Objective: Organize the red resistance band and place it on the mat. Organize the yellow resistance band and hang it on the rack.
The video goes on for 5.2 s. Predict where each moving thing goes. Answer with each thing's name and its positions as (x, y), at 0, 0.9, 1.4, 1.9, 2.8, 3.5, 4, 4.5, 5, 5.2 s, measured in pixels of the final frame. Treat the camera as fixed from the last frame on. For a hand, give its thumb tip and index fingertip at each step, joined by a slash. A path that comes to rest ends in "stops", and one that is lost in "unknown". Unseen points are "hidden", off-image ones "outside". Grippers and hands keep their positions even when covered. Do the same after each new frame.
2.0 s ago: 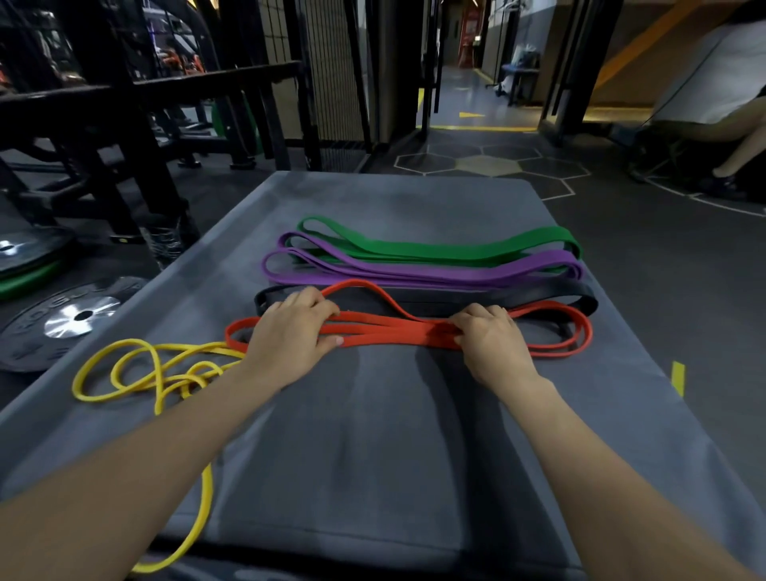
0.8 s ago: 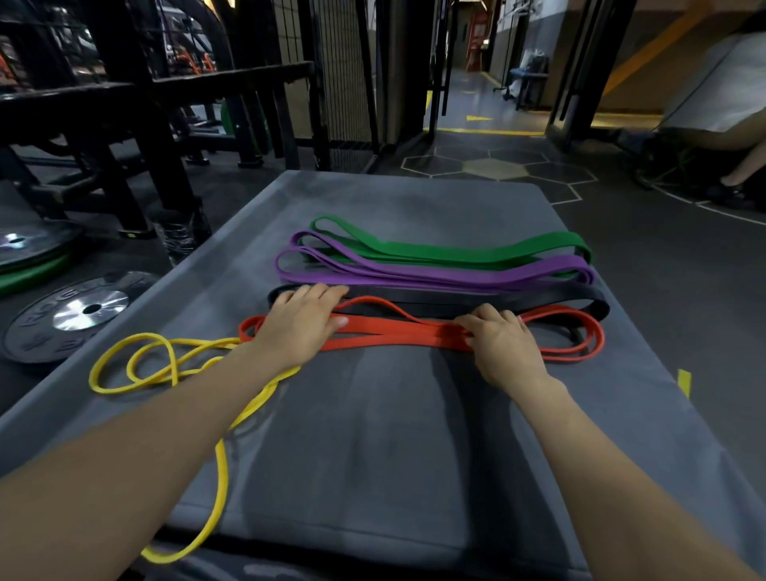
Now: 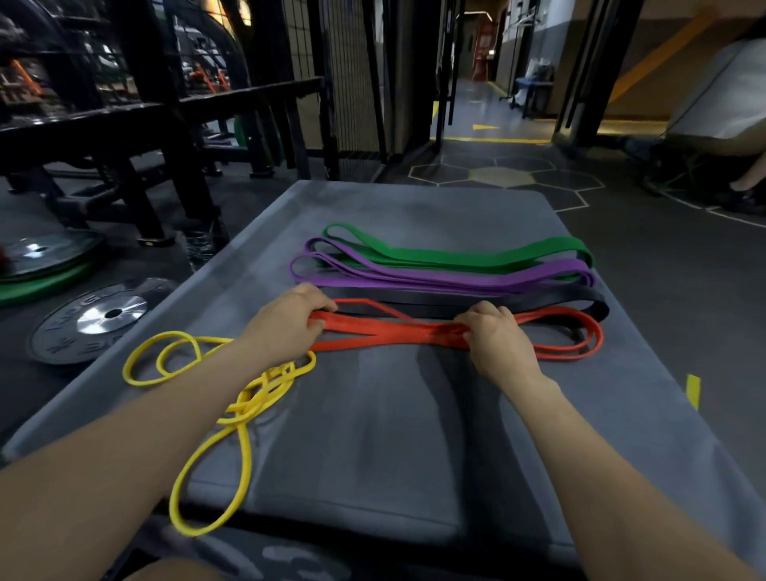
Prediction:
red resistance band: (416, 333) (367, 349) (366, 345) (386, 369) stops
yellow resistance band: (249, 395) (241, 362) (172, 356) (198, 389) outside outside outside outside outside outside
left hand: (320, 319)/(335, 304) (283, 404)/(262, 360) (143, 362)/(138, 365) (187, 407)/(180, 390) outside outside outside outside outside outside
right hand: (474, 333)/(454, 313) (329, 342)/(315, 331) (313, 328)/(311, 328) (238, 397)/(203, 362) outside (163, 107)/(140, 173) (269, 251)/(270, 286) outside outside outside

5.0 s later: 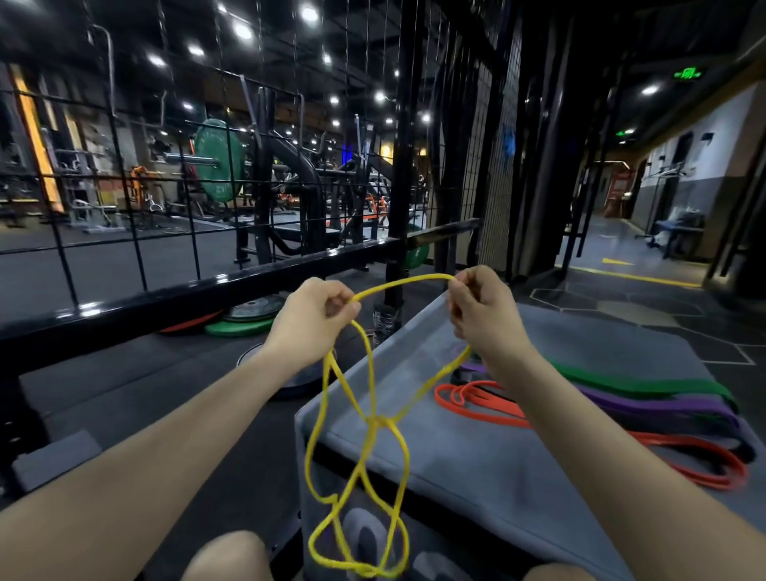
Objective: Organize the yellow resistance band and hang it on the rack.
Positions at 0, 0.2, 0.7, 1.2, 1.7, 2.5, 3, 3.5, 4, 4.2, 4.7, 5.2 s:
yellow resistance band: (373, 422) (402, 493) (369, 336) (406, 401) (412, 369) (371, 311) (366, 323) (392, 339) (413, 282) (405, 238) (414, 211) (411, 189)
left hand: (358, 301)/(356, 307) (360, 284)/(362, 290) (393, 242)/(391, 240) (424, 217)/(424, 215) (444, 216)/(456, 231) (364, 322)/(371, 328) (421, 281)/(429, 280) (415, 318)/(421, 312) (373, 308)/(385, 318) (375, 253)/(388, 261) (408, 210)/(420, 220) (392, 208)/(404, 214)
right hand: (455, 277)/(458, 293) (461, 269)/(460, 281) (438, 305)/(440, 307) (419, 224)/(424, 231) (445, 187)/(439, 191) (586, 283)/(581, 283) (427, 289)/(444, 300) (461, 265)/(452, 264) (524, 291)/(516, 288) (476, 321)/(473, 324) (404, 214)/(407, 226) (443, 183)/(429, 188)

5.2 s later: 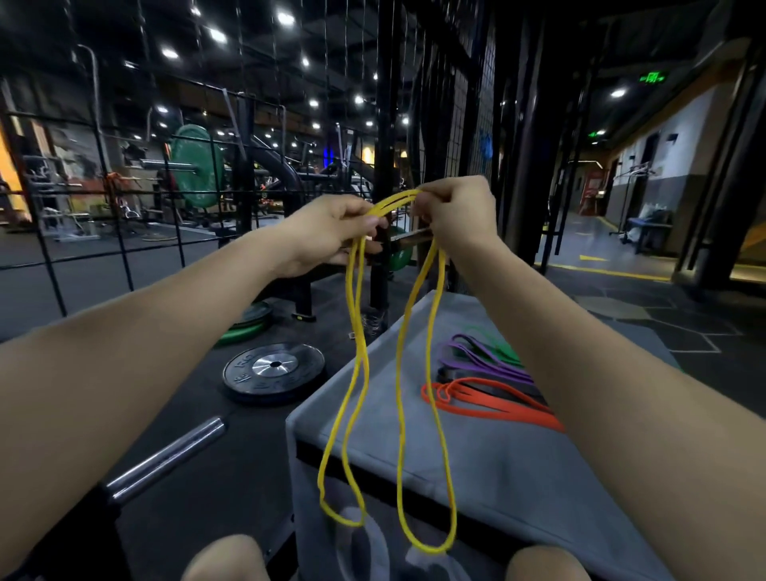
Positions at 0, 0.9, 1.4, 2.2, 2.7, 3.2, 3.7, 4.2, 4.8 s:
yellow resistance band: (393, 200) (380, 203) (387, 212) (387, 347) (386, 381) (379, 328) (284, 258) (55, 72) outside
left hand: (375, 219)/(387, 224) (370, 207)/(381, 206) (382, 214)/(394, 215) (379, 357)/(379, 370) (409, 325)/(402, 342) (406, 313)/(404, 324) (269, 282)/(280, 267) (0, 54)/outside outside
right hand: (422, 194)/(409, 199) (386, 208)/(380, 213) (394, 208)/(387, 211) (519, 282)/(516, 280) (454, 332)/(458, 317) (426, 310)/(413, 312) (336, 251)/(323, 258) (148, 108)/(134, 126) (76, 126)/(48, 78)

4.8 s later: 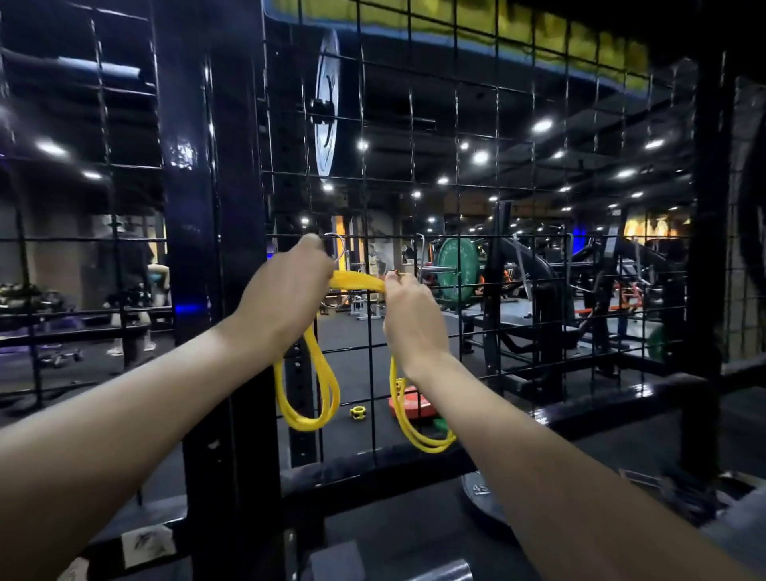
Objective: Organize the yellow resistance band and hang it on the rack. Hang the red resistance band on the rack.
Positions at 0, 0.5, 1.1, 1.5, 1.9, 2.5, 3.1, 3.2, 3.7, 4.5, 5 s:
yellow resistance band: (357, 280) (341, 307) (342, 307) (331, 311) (319, 328) (352, 338) stops
left hand: (316, 275)/(318, 282) (314, 293)/(311, 305) (331, 330)/(322, 313) (326, 354)/(314, 315) (349, 381)/(331, 319) outside/(711, 532) outside outside outside outside outside
right hand: (405, 295)/(394, 262) (384, 325)/(369, 301) (373, 322)/(365, 342) (363, 339)/(354, 315) (397, 365)/(400, 321) outside outside outside outside outside outside

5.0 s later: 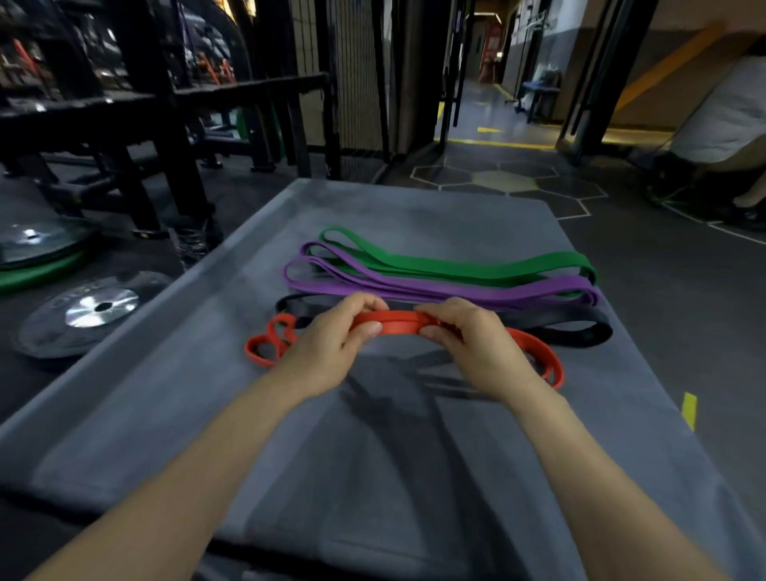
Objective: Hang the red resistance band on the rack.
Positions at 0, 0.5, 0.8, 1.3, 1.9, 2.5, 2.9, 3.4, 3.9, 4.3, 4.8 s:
red resistance band: (397, 322) (182, 182) outside hidden hidden hidden hidden hidden hidden hidden hidden
left hand: (379, 322)/(387, 311) (135, 178)/(176, 175) outside unknown
right hand: (419, 328)/(411, 304) (234, 190)/(231, 153) outside unknown

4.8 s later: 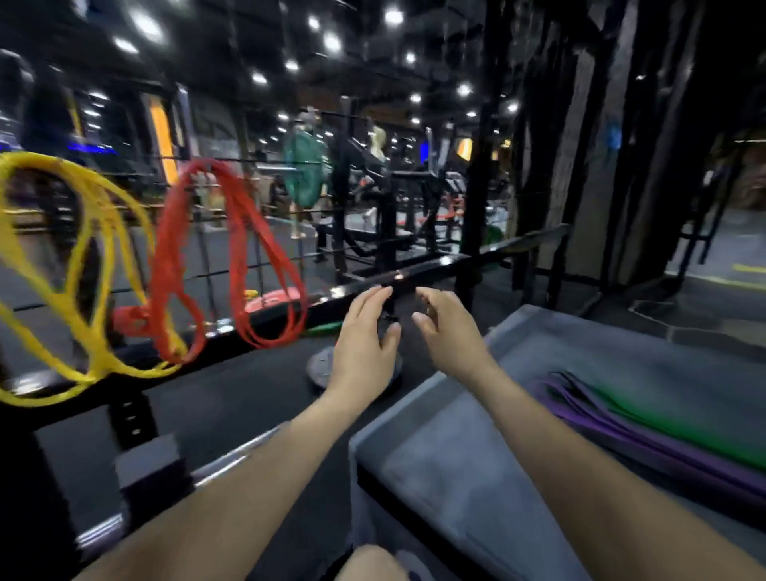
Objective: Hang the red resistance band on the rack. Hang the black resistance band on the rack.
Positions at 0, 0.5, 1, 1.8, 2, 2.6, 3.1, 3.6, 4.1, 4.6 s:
black resistance band: (720, 469) (720, 469) (720, 469) (714, 453) (706, 455) (704, 460) (714, 451) (560, 300) (369, 185) (328, 95)
left hand: (396, 320)/(392, 283) (566, 413)/(565, 391) (655, 474)/(660, 449) (655, 457)/(652, 454) (651, 460)/(648, 459) (646, 464)/(656, 453) (643, 455)/(650, 445) (503, 311)/(511, 295) (338, 200)/(338, 179) (300, 115)/(290, 100)
right hand: (416, 310)/(417, 285) (609, 423)/(609, 403) (702, 490)/(700, 471) (712, 485)/(715, 483) (712, 486)/(710, 485) (712, 508)/(718, 503) (727, 514)/(720, 494) (573, 313)/(565, 302) (406, 211)/(404, 194) (361, 126)/(364, 115)

